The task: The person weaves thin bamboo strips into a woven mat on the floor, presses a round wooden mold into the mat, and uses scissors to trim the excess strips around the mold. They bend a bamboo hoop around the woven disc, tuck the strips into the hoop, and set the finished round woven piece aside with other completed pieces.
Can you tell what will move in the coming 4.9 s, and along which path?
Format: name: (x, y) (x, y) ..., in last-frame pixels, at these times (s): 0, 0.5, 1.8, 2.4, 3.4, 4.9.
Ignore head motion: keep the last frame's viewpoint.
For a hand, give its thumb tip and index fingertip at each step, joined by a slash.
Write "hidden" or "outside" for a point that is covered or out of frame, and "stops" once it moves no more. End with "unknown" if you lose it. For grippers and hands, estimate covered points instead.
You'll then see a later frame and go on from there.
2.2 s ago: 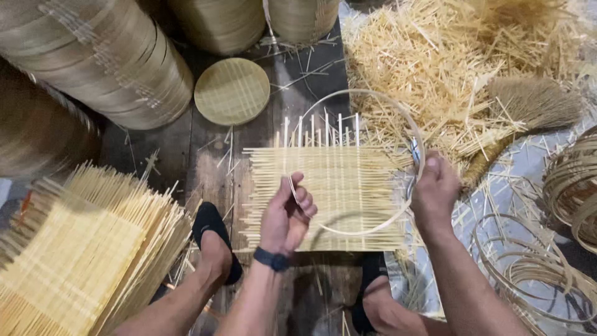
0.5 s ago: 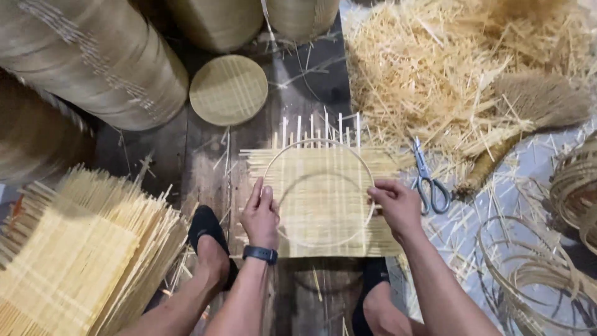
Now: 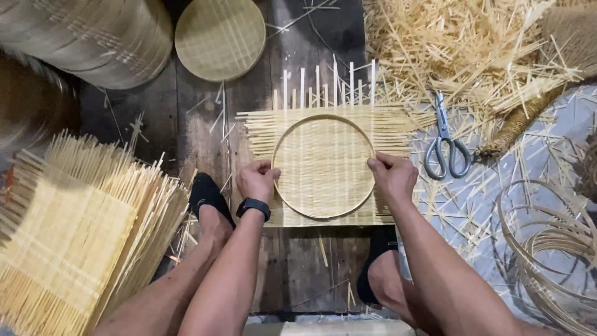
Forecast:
woven bamboo mat: (325, 166) (325, 166) (340, 129) (333, 92) (328, 126) (372, 132)
bamboo hoop: (324, 167) (322, 173) (338, 166) (327, 150) (321, 164) (337, 161)
scissors: (445, 140) (445, 140) (445, 140) (445, 140) (445, 140) (434, 149)
left hand: (275, 171)/(267, 163) (277, 183)/(271, 173) (325, 116)/(325, 106) (321, 115)/(322, 111) (297, 109)/(294, 124) (351, 170)/(329, 136)
right hand: (370, 161)/(377, 154) (367, 160)/(374, 160) (303, 214)/(308, 175) (332, 113)/(333, 105) (350, 120)/(354, 132) (432, 177)/(448, 165)

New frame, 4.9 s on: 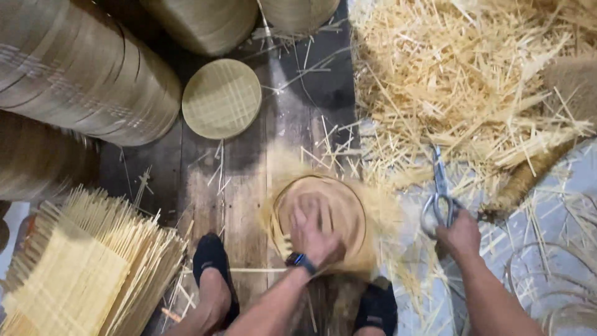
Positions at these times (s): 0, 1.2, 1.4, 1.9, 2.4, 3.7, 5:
woven bamboo mat: (322, 219) (321, 244) (321, 244) (315, 249) (312, 243) (315, 235) (321, 239)
bamboo hoop: (320, 222) (320, 237) (320, 238) (316, 245) (313, 243) (317, 238) (321, 240)
round wooden mold: (322, 217) (324, 239) (325, 240) (320, 246) (317, 241) (319, 240) (322, 242)
scissors: (440, 194) (379, 217) (381, 215) (369, 216) (361, 209) (374, 216) (378, 219)
left hand: (335, 232)/(312, 196) (321, 257)/(318, 206) (321, 259)/(322, 206) (306, 252)/(329, 220) (341, 252)/(292, 209) (323, 259)/(325, 208) (336, 273)/(336, 230)
right hand: (437, 228)/(455, 215) (395, 227)/(404, 219) (383, 226)/(404, 211) (385, 231)/(394, 219) (381, 220)/(386, 209) (399, 228)/(406, 216) (392, 231)/(403, 233)

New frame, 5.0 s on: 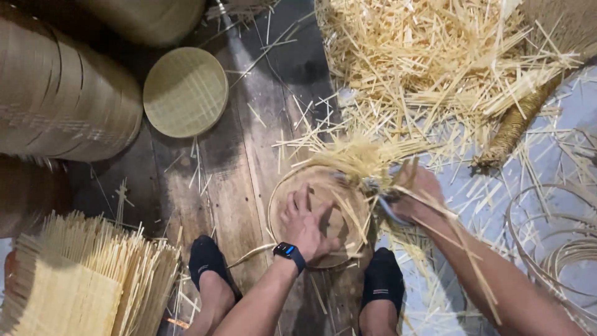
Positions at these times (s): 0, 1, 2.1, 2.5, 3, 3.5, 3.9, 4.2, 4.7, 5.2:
woven bamboo mat: (319, 215) (321, 225) (310, 218) (316, 224) (310, 232) (313, 225) (315, 221) (315, 220) (309, 217) (307, 200)
bamboo hoop: (319, 216) (321, 225) (310, 218) (316, 224) (310, 232) (313, 225) (315, 221) (315, 220) (309, 217) (307, 200)
round wooden mold: (320, 217) (323, 227) (312, 220) (317, 227) (314, 234) (314, 225) (315, 220) (316, 218) (311, 214) (333, 209)
scissors: (375, 187) (365, 187) (435, 100) (414, 187) stops
left hand: (337, 247)/(333, 203) (339, 243)/(341, 205) (308, 213)/(287, 187) (329, 176)/(320, 165) (334, 183)/(327, 177) (274, 200)/(271, 199) (268, 230)/(267, 239) (277, 237)/(279, 240) (307, 260)/(309, 250) (292, 227)/(289, 201)
right hand: (391, 197)/(402, 197) (378, 206)/(390, 194) (435, 115)/(445, 122) (378, 219)/(386, 210) (356, 221)/(361, 225) (352, 238)/(364, 230) (353, 243)/(360, 240) (353, 244)/(354, 245) (351, 241)/(346, 246) (331, 217)/(339, 201)

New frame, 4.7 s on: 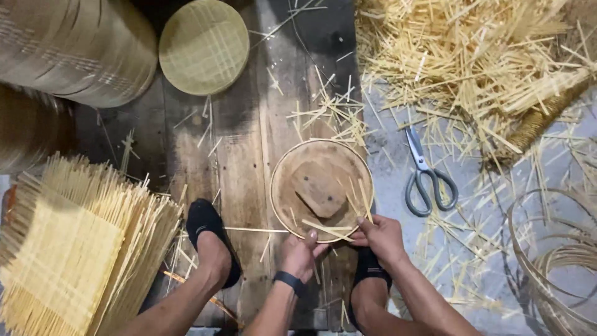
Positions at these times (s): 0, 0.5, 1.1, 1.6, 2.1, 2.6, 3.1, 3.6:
woven bamboo mat: (322, 190) (333, 167) (370, 167) (263, 160) (309, 179) (304, 146) (193, 35) (192, 34)
bamboo hoop: (322, 190) (333, 167) (370, 167) (263, 160) (309, 179) (304, 146) (193, 35) (192, 34)
round wooden mold: (321, 190) (347, 185) (374, 194) (365, 189) (344, 185) (323, 182) stops
left hand: (315, 232)/(317, 223) (319, 190)/(314, 166) (344, 186)/(345, 165) (195, 133)/(209, 150) (270, 130)/(269, 128) (309, 206)/(316, 191) (224, 91)/(225, 72) (219, 100)/(204, 75)
right hand: (361, 219)/(355, 223) (351, 189)/(357, 176) (384, 199)/(375, 185) (397, 203)/(382, 194) (371, 226)/(367, 213) (368, 237)/(366, 227) unknown

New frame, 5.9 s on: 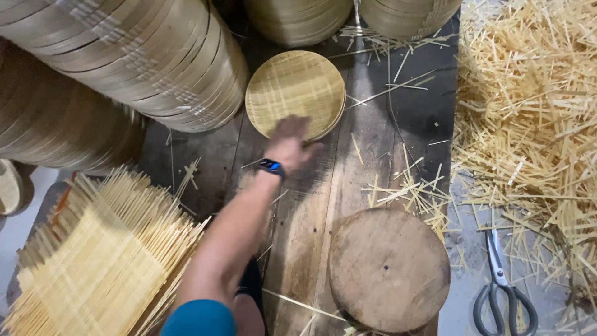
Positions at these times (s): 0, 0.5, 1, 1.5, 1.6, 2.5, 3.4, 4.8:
woven bamboo mat: (295, 96) (287, 103) (302, 109) stops
bamboo hoop: (295, 96) (287, 103) (302, 109) stops
woven bamboo mat: (98, 266) (98, 266) (98, 266) (98, 266) (99, 277) (117, 282) (47, 262) (395, 286)
left hand: (318, 143)/(302, 116) (317, 140)/(314, 138) (268, 191)/(253, 154) (144, 314)/(126, 275) (133, 308)/(122, 283) outside/(143, 303) outside (354, 290)/(334, 267)

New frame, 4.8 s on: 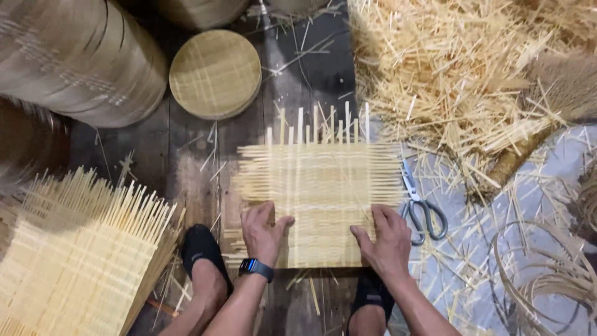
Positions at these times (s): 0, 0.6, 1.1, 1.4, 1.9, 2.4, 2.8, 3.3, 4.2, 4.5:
woven bamboo mat: (319, 201) (325, 194) (334, 208) (319, 216) stops
bamboo hoop: hidden (571, 291) (564, 228) (471, 216) outside (359, 188) (341, 238) (324, 210) (327, 210) (328, 201)
left hand: (289, 216)/(269, 202) (311, 240)/(333, 212) (382, 244)/(376, 208) (424, 251)/(427, 221) (326, 207)/(332, 275) (256, 181)/(273, 193) (267, 167)/(268, 184) (274, 198)/(269, 192) stops
right hand: (353, 225)/(372, 204) (438, 236)/(455, 228) (521, 272)/(522, 264) (454, 263)/(467, 224) (339, 282)/(335, 274) (480, 178)/(436, 185) (422, 183)/(401, 202) (373, 199)/(377, 192) (378, 199)/(382, 193) (376, 200)/(381, 195)

